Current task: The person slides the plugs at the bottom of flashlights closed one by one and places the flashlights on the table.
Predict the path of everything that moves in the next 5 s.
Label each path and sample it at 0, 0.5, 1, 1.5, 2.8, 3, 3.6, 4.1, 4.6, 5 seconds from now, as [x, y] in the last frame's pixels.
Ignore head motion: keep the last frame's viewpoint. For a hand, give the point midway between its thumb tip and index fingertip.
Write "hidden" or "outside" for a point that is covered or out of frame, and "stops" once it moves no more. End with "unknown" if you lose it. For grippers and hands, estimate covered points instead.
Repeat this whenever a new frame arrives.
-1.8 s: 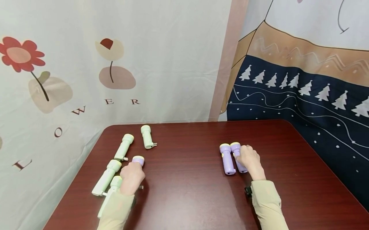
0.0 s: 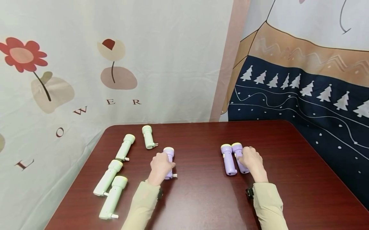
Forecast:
purple flashlight: [168, 163] [181, 158] [190, 155] [192, 153] stops
left hand: [165, 164] [178, 159] [187, 156] [188, 152] stops
right hand: [236, 158] [236, 157] [236, 154] [222, 150] [196, 165] stops

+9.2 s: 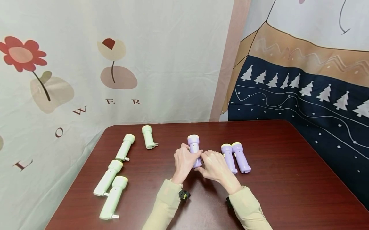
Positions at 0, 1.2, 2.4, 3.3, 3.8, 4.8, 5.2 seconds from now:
purple flashlight: [195, 151] [203, 156] [217, 160] stops
left hand: [191, 151] [200, 155] [214, 159] [212, 159] [206, 156] [143, 131] [142, 135]
right hand: [194, 165] [222, 158] [224, 160] stops

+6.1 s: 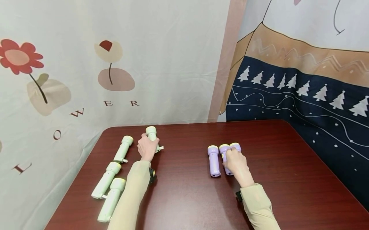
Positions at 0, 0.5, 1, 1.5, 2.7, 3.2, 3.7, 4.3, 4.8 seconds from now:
pale green flashlight: [153, 139] [163, 143] [174, 147] [180, 148] [191, 149] stops
left hand: [147, 137] [157, 141] [169, 146] [176, 146] [186, 148] stops
right hand: [222, 161] [222, 161] [222, 161] [217, 155] [192, 161] stops

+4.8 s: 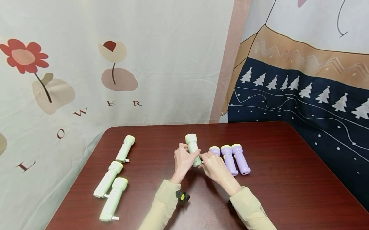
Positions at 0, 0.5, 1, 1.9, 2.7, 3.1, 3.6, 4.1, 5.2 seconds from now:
pale green flashlight: [194, 150] [194, 150] [194, 151] [195, 151] [198, 158] [202, 161] [203, 161] [200, 162] [200, 161]
left hand: [189, 149] [189, 150] [190, 150] [190, 151] [194, 157] [198, 159] [199, 159] [196, 160] [132, 140]
right hand: [195, 163] [196, 163] [196, 164] [194, 165] [202, 166] [208, 167] stops

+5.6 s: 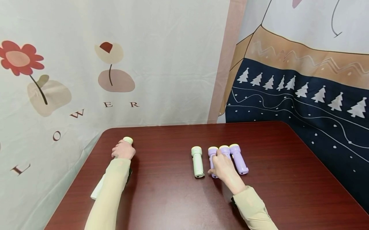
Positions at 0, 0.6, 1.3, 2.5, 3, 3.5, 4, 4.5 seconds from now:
pale green flashlight: [123, 151] [124, 150] [143, 145] [176, 149] [183, 150] [186, 151] stops
left hand: [118, 146] [121, 148] [140, 144] [172, 149] [179, 150] [181, 150] stops
right hand: [206, 168] [207, 167] [206, 163] [194, 160] [188, 164] stops

